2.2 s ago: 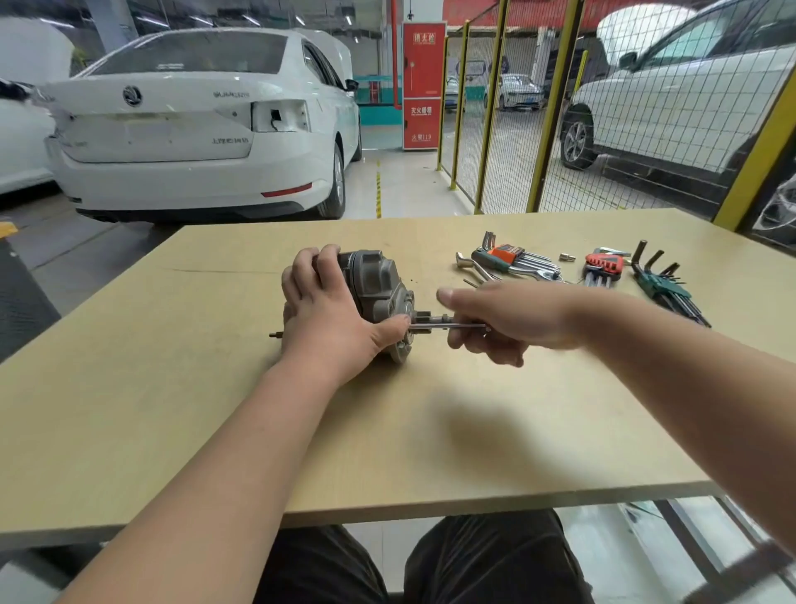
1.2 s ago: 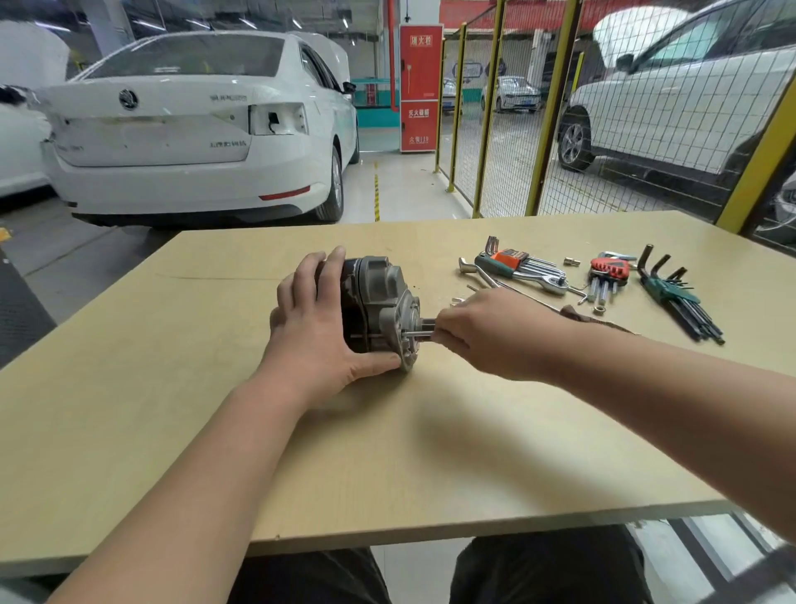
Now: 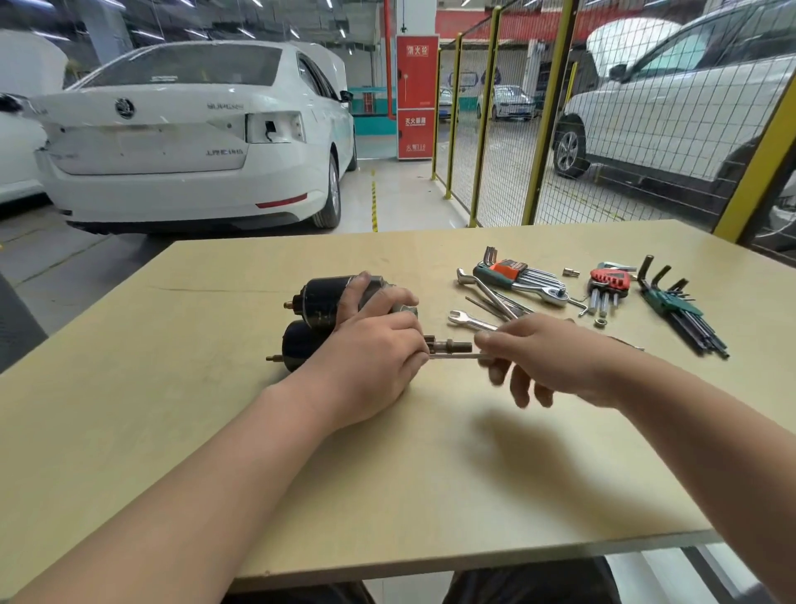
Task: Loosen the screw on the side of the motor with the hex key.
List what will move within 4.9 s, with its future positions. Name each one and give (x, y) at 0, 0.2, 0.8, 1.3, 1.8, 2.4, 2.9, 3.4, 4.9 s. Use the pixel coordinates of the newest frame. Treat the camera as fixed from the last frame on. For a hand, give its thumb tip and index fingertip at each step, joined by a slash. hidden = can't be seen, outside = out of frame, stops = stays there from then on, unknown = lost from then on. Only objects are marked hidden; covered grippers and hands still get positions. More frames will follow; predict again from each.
long silver hex key: (458, 356) (455, 354) (462, 352) (454, 347) (459, 353) (456, 344) (454, 356) (457, 350) (449, 341)
left hand: (423, 350)/(416, 357) (427, 346)/(423, 352) (427, 351)/(425, 351) (431, 343)/(425, 344) (432, 342)/(429, 343) (434, 342)/(429, 343) (431, 349)/(424, 349) (426, 350)/(422, 351) (428, 340)/(422, 337)
right hand: (471, 333)/(482, 364) (467, 347)/(477, 367) (484, 360)/(490, 355) (476, 337)/(485, 349) (477, 364)/(492, 375) (476, 337)/(470, 335) (474, 359)/(476, 357) (481, 361)/(479, 361) (462, 331)/(461, 353)

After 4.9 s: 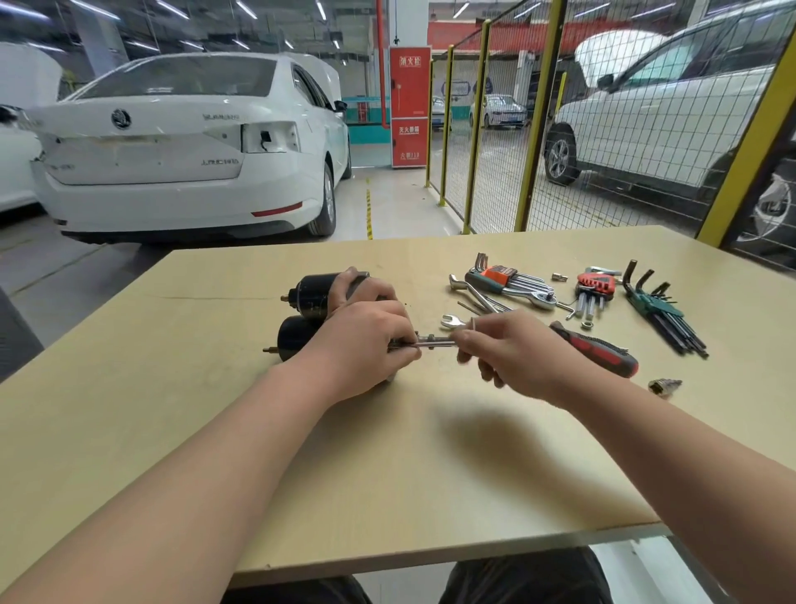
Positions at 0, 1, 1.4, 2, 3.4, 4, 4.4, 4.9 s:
long silver hex key: (440, 344) (440, 341) (438, 342) (440, 342) (426, 350) (434, 357) (429, 360) (426, 355)
left hand: (420, 343)/(414, 341) (423, 336)/(421, 337) (423, 339)/(420, 339) (423, 336)/(417, 338) (403, 355)/(336, 232) (400, 357)/(340, 234) (398, 360)/(349, 237) (401, 354)/(353, 238)
right hand: (452, 334)/(452, 355) (450, 329)/(460, 379) (455, 335)/(452, 345) (447, 341)/(441, 379) (439, 333)/(448, 367) (452, 319)/(463, 363) (442, 373)/(463, 372) (445, 343)/(471, 358)

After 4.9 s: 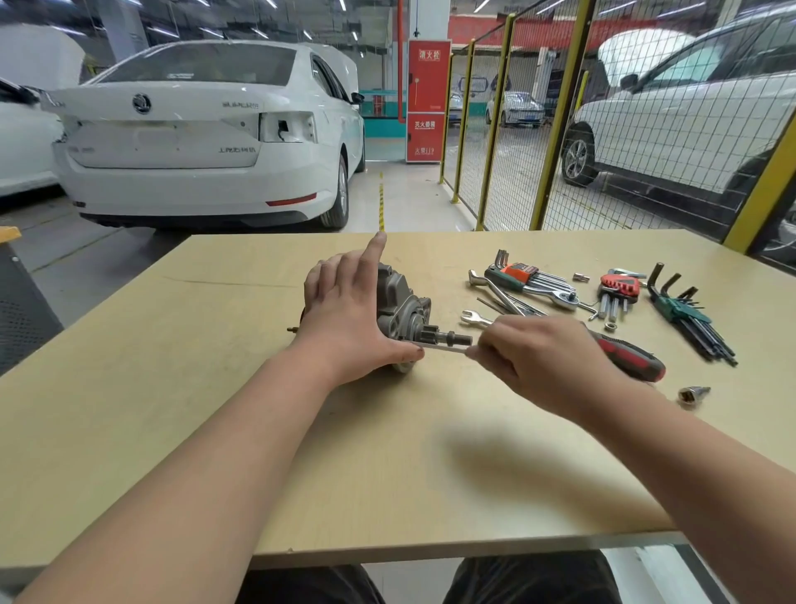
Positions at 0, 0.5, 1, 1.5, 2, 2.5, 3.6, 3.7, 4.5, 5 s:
long silver hex key: (450, 349) (452, 342) (448, 335) (455, 340) (458, 324) (444, 330) (427, 327) (429, 331) (427, 334) (427, 325)
left hand: (424, 347)/(381, 227) (426, 341)/(391, 233) (385, 362)/(395, 240) (368, 356)/(386, 235) (386, 349)/(390, 244) (418, 282)/(382, 261) (399, 310)/(413, 259) (410, 319)/(416, 272) (408, 348)/(409, 276) (413, 342)/(409, 262)
right hand: (471, 338)/(496, 354) (463, 345)/(482, 384) (469, 321)/(490, 351) (463, 351)/(466, 334) (472, 287)/(484, 337) (470, 336)/(488, 342) (441, 319)/(455, 332) (442, 310)/(450, 330) (442, 317)/(445, 339) (443, 306)/(445, 321)

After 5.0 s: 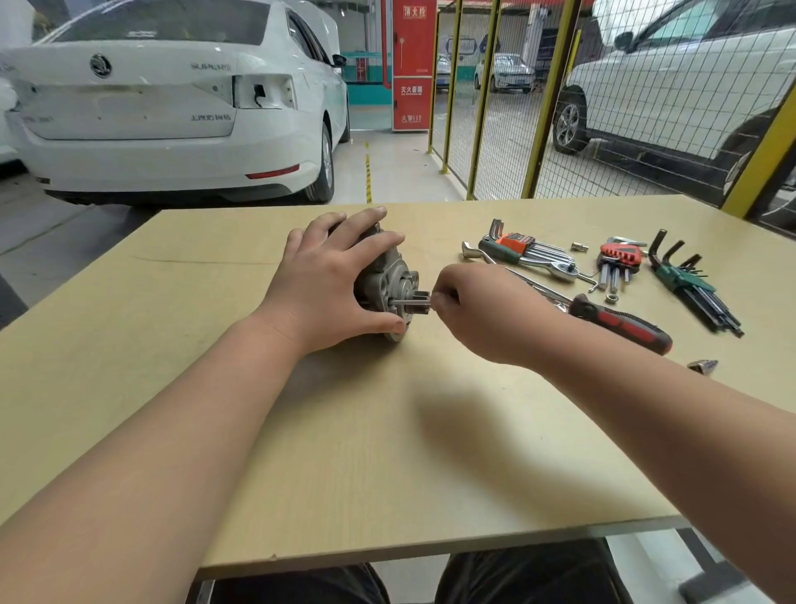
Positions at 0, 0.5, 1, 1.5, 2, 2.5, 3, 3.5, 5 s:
black and grey starter motor: (369, 283) (372, 283) (373, 281) (371, 281) (370, 282) (360, 255) (349, 261) (354, 262) (341, 274)
long silver hex key: (419, 303) (415, 305) (405, 305) (403, 304) (444, 302) (427, 259) (417, 224) (420, 236) (420, 290)
left hand: (404, 322)/(398, 234) (411, 322)/(399, 236) (408, 317)/(403, 245) (398, 318)/(400, 241) (405, 306)/(398, 240) (393, 281)/(389, 211) (382, 230)/(391, 210) (383, 219)/(382, 199) (335, 327)/(274, 208)
right hand: (437, 282)/(439, 298) (426, 307)/(418, 319) (419, 297)/(428, 320) (419, 306)/(421, 308) (461, 277)/(448, 312) (429, 239)/(445, 278) (428, 205)/(454, 240) (433, 213)/(448, 241) (440, 266)/(425, 279)

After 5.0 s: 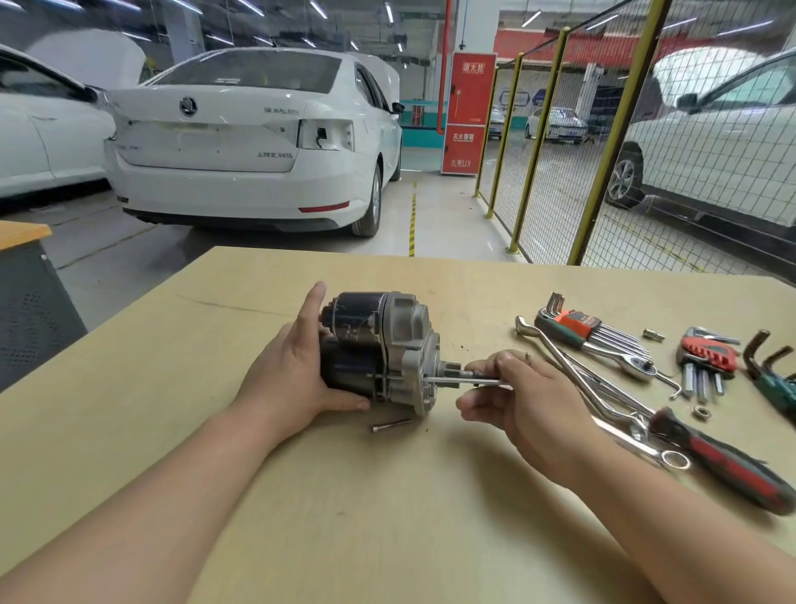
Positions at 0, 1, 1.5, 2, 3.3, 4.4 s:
black and grey starter motor: (384, 351) (397, 357) (405, 358) (408, 369) (413, 369) (414, 372)
long silver hex key: (471, 381) (491, 388) (507, 382) (516, 368) (511, 371) (525, 385)
left hand: (370, 409)/(321, 276) (410, 402)/(330, 286) (393, 418)/(366, 273) (382, 430)/(365, 287) (386, 438)/(365, 291) (384, 442)/(368, 295)
right hand: (497, 354)/(479, 370) (513, 365)/(497, 384) (525, 355)/(504, 376) (542, 345)/(542, 377) (536, 360)/(545, 394) (557, 365)/(579, 422)

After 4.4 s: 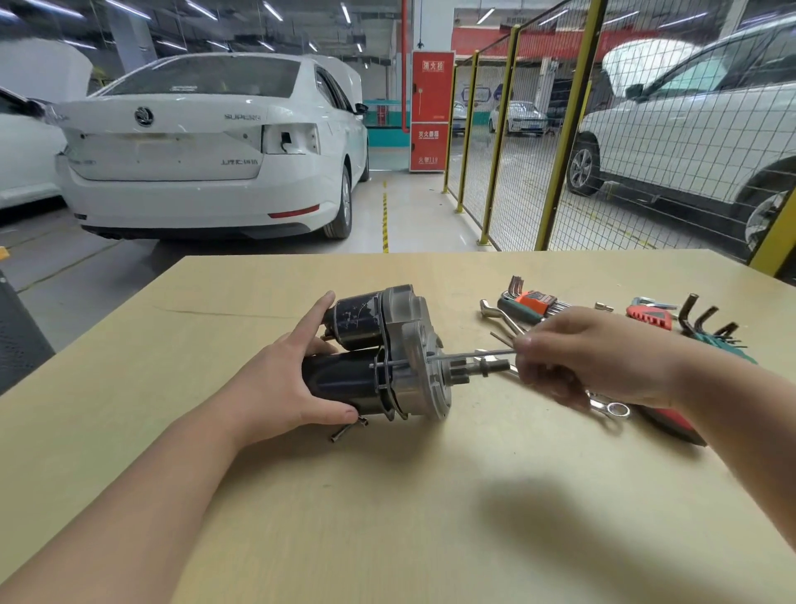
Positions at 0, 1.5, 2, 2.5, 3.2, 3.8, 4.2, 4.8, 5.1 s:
long silver hex key: (480, 354) (480, 352) (487, 361) (491, 353) (495, 362) (502, 388) (499, 384) (496, 393) (499, 400)
left hand: (360, 418)/(337, 287) (361, 420)/(336, 287) (361, 422)/(339, 288) (362, 421)/(339, 288) (362, 424)/(341, 290) (358, 428)/(347, 296) (358, 429)/(344, 296) (358, 429)/(347, 298) (357, 430)/(352, 300)
right hand: (506, 334)/(526, 380) (520, 352)/(512, 341) (523, 364)/(521, 349) (519, 327)/(548, 381) (539, 333)/(526, 369) (528, 352)/(541, 409) (522, 364)/(562, 399) (527, 373)/(563, 419) (529, 403)/(550, 407)

